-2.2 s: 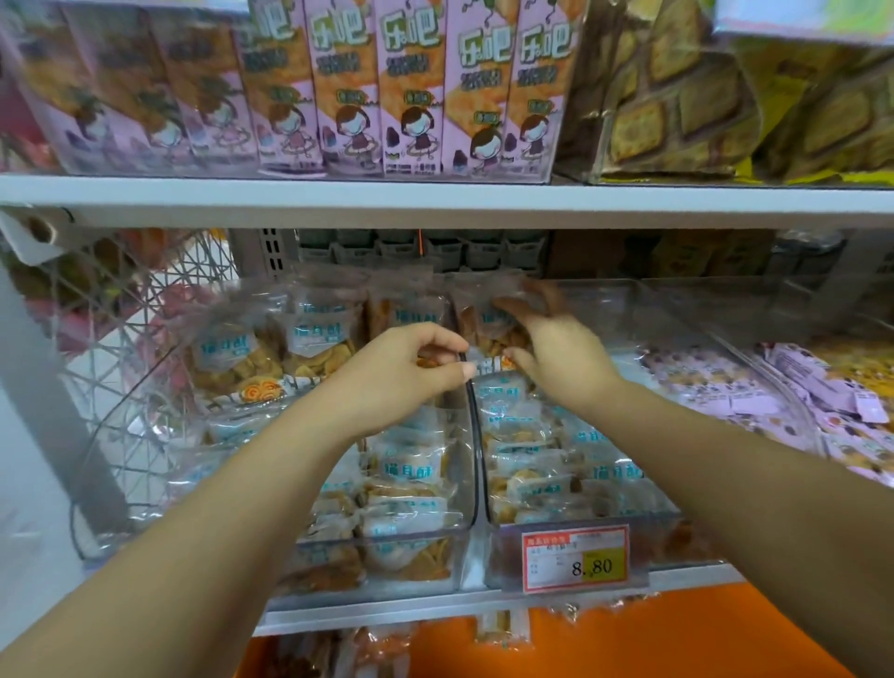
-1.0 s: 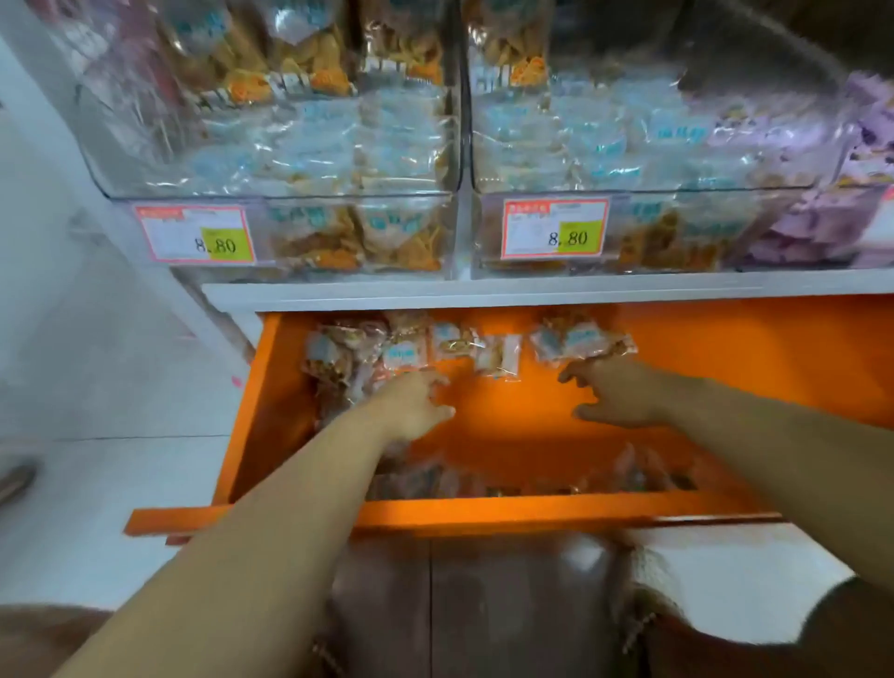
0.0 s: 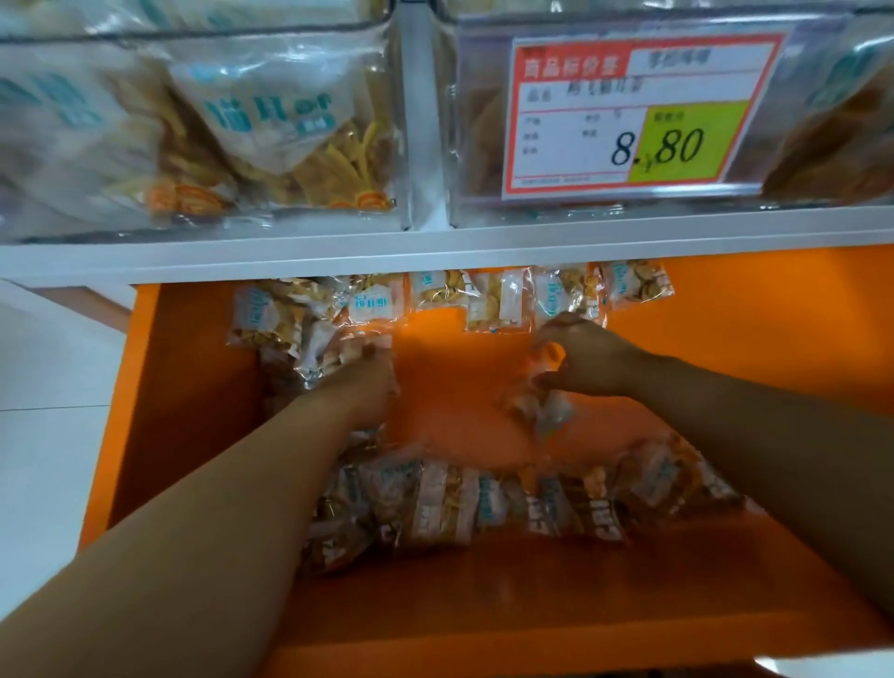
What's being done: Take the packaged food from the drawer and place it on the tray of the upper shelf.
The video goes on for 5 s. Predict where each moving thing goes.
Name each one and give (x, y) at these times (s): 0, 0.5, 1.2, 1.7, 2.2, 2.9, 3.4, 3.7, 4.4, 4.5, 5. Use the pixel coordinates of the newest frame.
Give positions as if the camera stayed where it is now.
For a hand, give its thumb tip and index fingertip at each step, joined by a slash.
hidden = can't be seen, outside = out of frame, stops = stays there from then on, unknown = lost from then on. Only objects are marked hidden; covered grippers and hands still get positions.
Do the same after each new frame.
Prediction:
clear snack packet with teal lettering: (568, 294) (529, 351) (502, 372) (515, 389) (500, 380) (481, 372) (534, 380) hidden hidden hidden hidden
clear snack packet with teal lettering: hidden hidden hidden (425, 352) (432, 351) (433, 348) (456, 332) (496, 381) hidden hidden hidden
clear snack packet with teal lettering: (542, 408) (470, 430) (470, 430) (470, 430) (460, 410) (453, 415) (449, 435) outside hidden hidden hidden
clear snack packet with teal lettering: hidden hidden hidden hidden hidden hidden (558, 386) (686, 436) hidden hidden hidden
left hand: (385, 396)/(388, 339) (405, 386)/(359, 332) (352, 348)/(322, 304) (446, 411)/(428, 332) (412, 402)/(443, 335) (427, 394)/(437, 326) (430, 419)/(452, 296) (371, 609)/(500, 251) unknown
right hand: (529, 378)/(533, 342) (519, 403)/(524, 316) (493, 409)/(478, 316) (499, 440)/(490, 334) (501, 424)/(492, 315) (490, 382)/(472, 359) (522, 405)/(539, 393) (702, 661)/(727, 512) unknown

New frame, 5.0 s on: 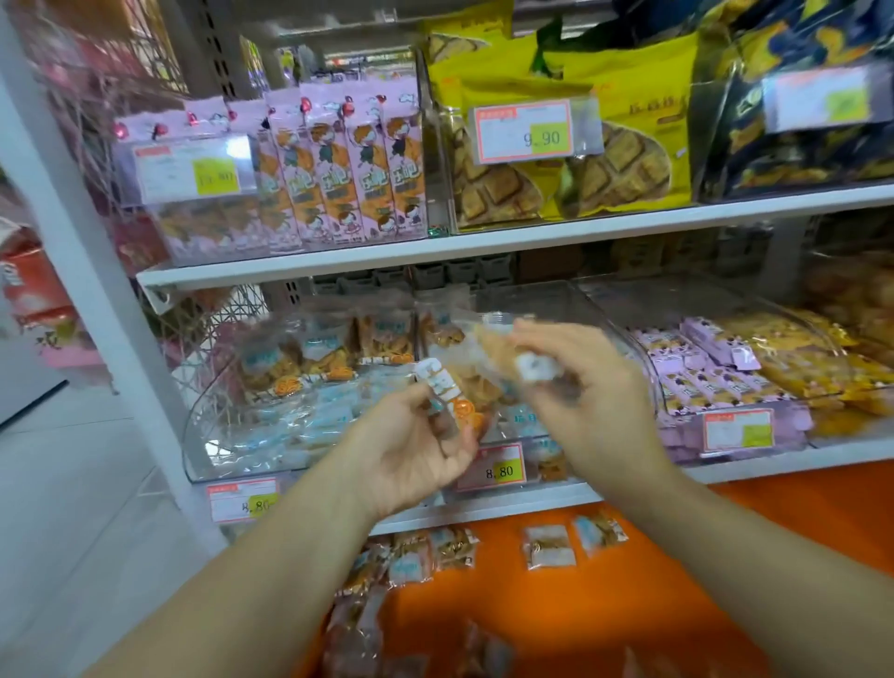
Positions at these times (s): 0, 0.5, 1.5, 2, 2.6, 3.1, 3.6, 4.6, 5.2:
clear snack packet with teal lettering: (510, 359) (490, 353) (490, 393) (505, 411) (521, 290) (517, 315) (503, 308) (483, 305) hidden
clear snack packet with teal lettering: (453, 397) (434, 383) (456, 404) (485, 447) hidden hidden hidden hidden hidden
clear snack packet with teal lettering: hidden hidden hidden hidden (469, 345) (469, 345) (469, 345) (469, 345) (488, 313)
left hand: (448, 378)/(484, 385) (464, 370)/(466, 366) (487, 403)/(466, 389) (500, 421)/(473, 387) (428, 324)/(426, 315) (438, 327)/(439, 319) (435, 326)/(439, 318) (435, 328)/(443, 319) (515, 358)/(505, 284)
right hand: (516, 383)/(506, 328) (495, 384)/(499, 326) (472, 429)/(503, 315) (498, 442)/(494, 388) (511, 287)/(525, 281) (513, 320)/(521, 320) (495, 308)/(511, 288) (495, 355)/(490, 331) (499, 289)/(492, 321)

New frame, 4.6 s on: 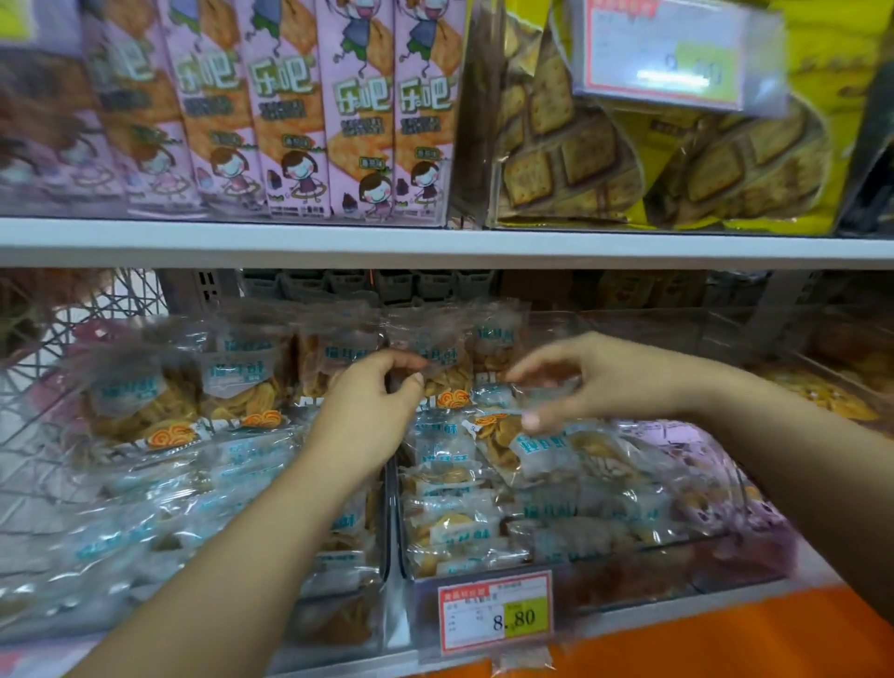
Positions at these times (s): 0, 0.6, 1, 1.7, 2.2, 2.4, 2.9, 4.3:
clear snack packet with teal lettering: (528, 445) (529, 379) (504, 346) (499, 368) (506, 365) (506, 367) (503, 355) hidden
clear snack packet with teal lettering: (603, 453) (603, 453) (603, 453) (603, 453) (603, 453) (603, 453) (603, 453) (664, 386)
left hand: (417, 366)/(429, 354) (547, 433)/(537, 317) (532, 375)/(504, 332) (437, 393)/(448, 350) (456, 414)/(461, 388) (455, 414)/(433, 381) (439, 387)/(423, 321) (643, 390)/(624, 350)
right hand: (515, 423)/(497, 378) (536, 325)/(509, 368) (526, 367)/(523, 324) (497, 374)/(508, 368) (514, 378)/(523, 365) (508, 379)/(510, 325) (512, 386)/(512, 333) (661, 363)/(649, 350)

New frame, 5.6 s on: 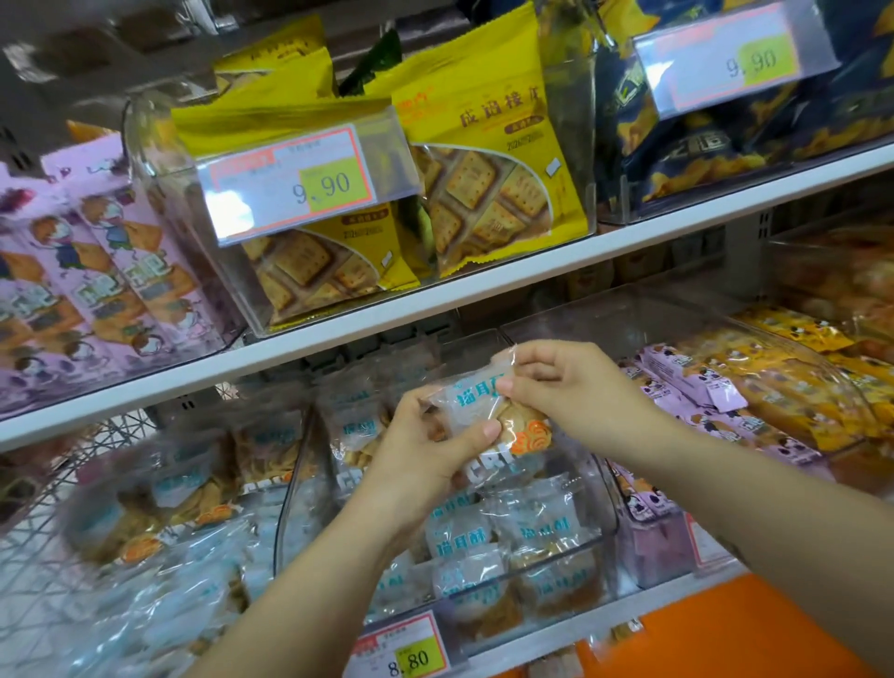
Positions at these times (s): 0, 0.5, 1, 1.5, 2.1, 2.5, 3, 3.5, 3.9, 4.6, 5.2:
clear snack packet with teal lettering: (416, 380) (416, 380) (416, 380) (416, 380) (416, 380) (416, 380) (411, 405) (416, 407) (439, 396) (414, 397) (414, 399)
clear snack packet with teal lettering: (492, 419) (477, 355) (479, 347) (482, 353) (476, 355) (459, 362) stops
left hand: (506, 430)/(460, 396) (456, 354)/(443, 323) (465, 330)/(455, 319) (480, 351)/(460, 330) (481, 349)/(452, 331) (314, 429)/(310, 400) (357, 430)/(354, 393) (395, 392)/(398, 386) (414, 369)/(422, 355) (361, 450)/(346, 394) (342, 439)/(345, 379)
right hand: (495, 383)/(488, 372) (521, 366)/(522, 331) (518, 385)/(512, 349) (517, 389)/(508, 363) (515, 393)/(505, 367) (411, 466)/(407, 434) (408, 438)/(402, 371) (473, 373)/(464, 335) (504, 373)/(488, 351) (429, 429)/(393, 377) (430, 436)/(406, 387)

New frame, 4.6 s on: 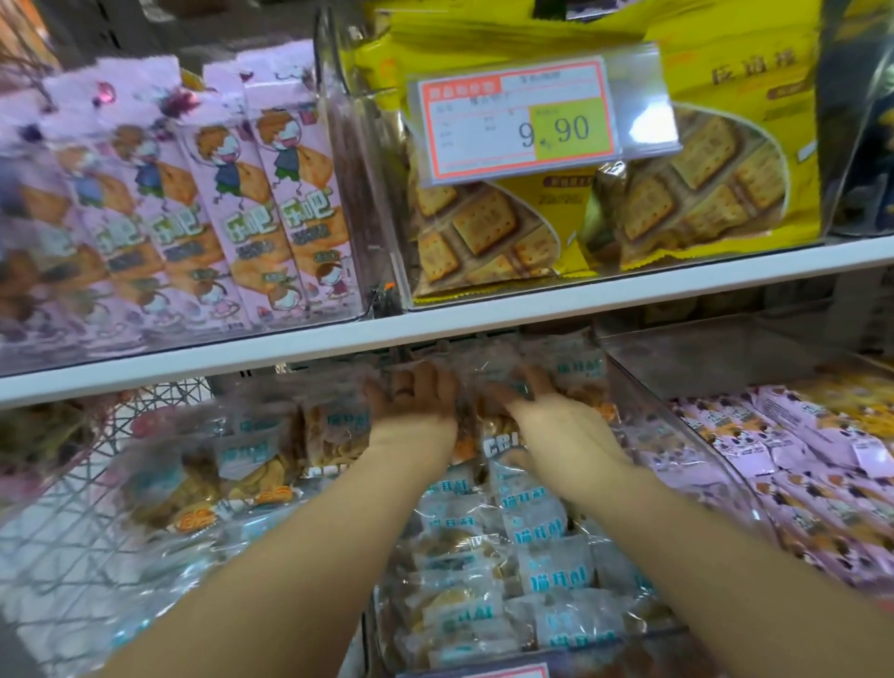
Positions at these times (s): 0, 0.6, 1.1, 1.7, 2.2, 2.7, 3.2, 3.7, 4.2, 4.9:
clear snack packet with teal lettering: (496, 403) (500, 405) (519, 399) (507, 402) stops
left hand: (432, 451)/(422, 388) (417, 435)/(425, 371) (472, 435)/(521, 371) (515, 507)/(516, 455) outside outside outside outside outside outside
right hand: (513, 440)/(481, 377) (519, 449)/(496, 390) (594, 439)/(565, 363) (559, 509)/(531, 481) unknown

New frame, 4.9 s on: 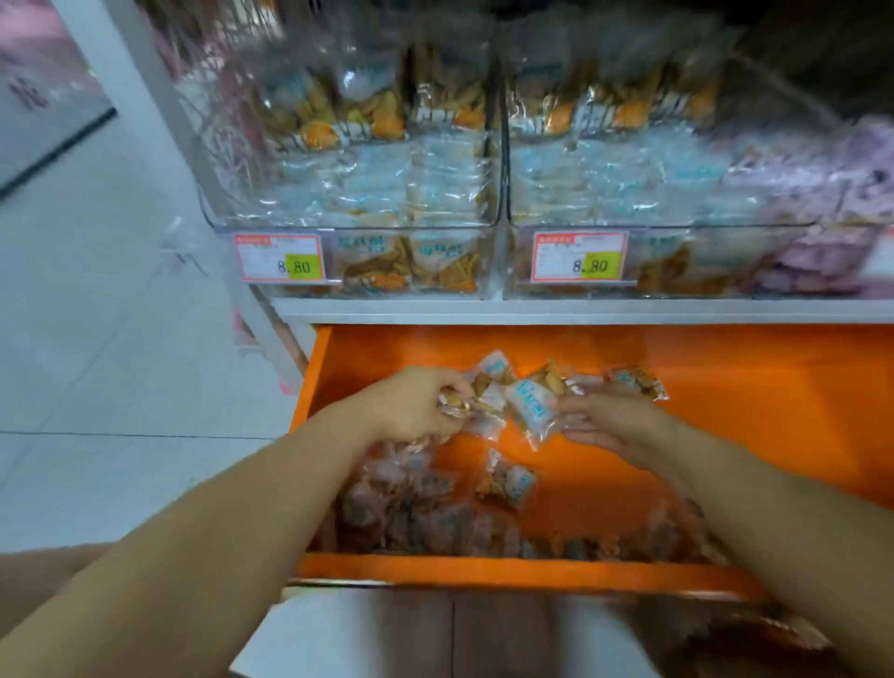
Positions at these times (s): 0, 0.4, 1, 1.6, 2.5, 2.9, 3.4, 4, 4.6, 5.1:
clear snack packet with teal lettering: (542, 401) (570, 306) (434, 73) outside outside (784, 80) (731, 83) (725, 74) (719, 101) (718, 92)
bunch of clear snack packets: (468, 403) (410, 267) (341, 119) (355, 138) stops
left hand: (458, 428)/(471, 400) (416, 310)/(448, 252) (375, 173)/(364, 79) (594, 68)/(549, 34) (872, 35)/(879, 60) (789, 90)/(739, 60) (742, 89)/(743, 21) (691, 107)/(741, 14) (694, 106)/(753, 38) (694, 101)/(719, 56)
right hand: (541, 407)/(556, 390) (591, 316)/(568, 293) (432, 100)/(466, 92) (730, 36)/(691, 49) outside outside (796, 143)/(804, 84) (785, 149)/(806, 82) (780, 146)/(802, 82) (765, 128)/(762, 97)

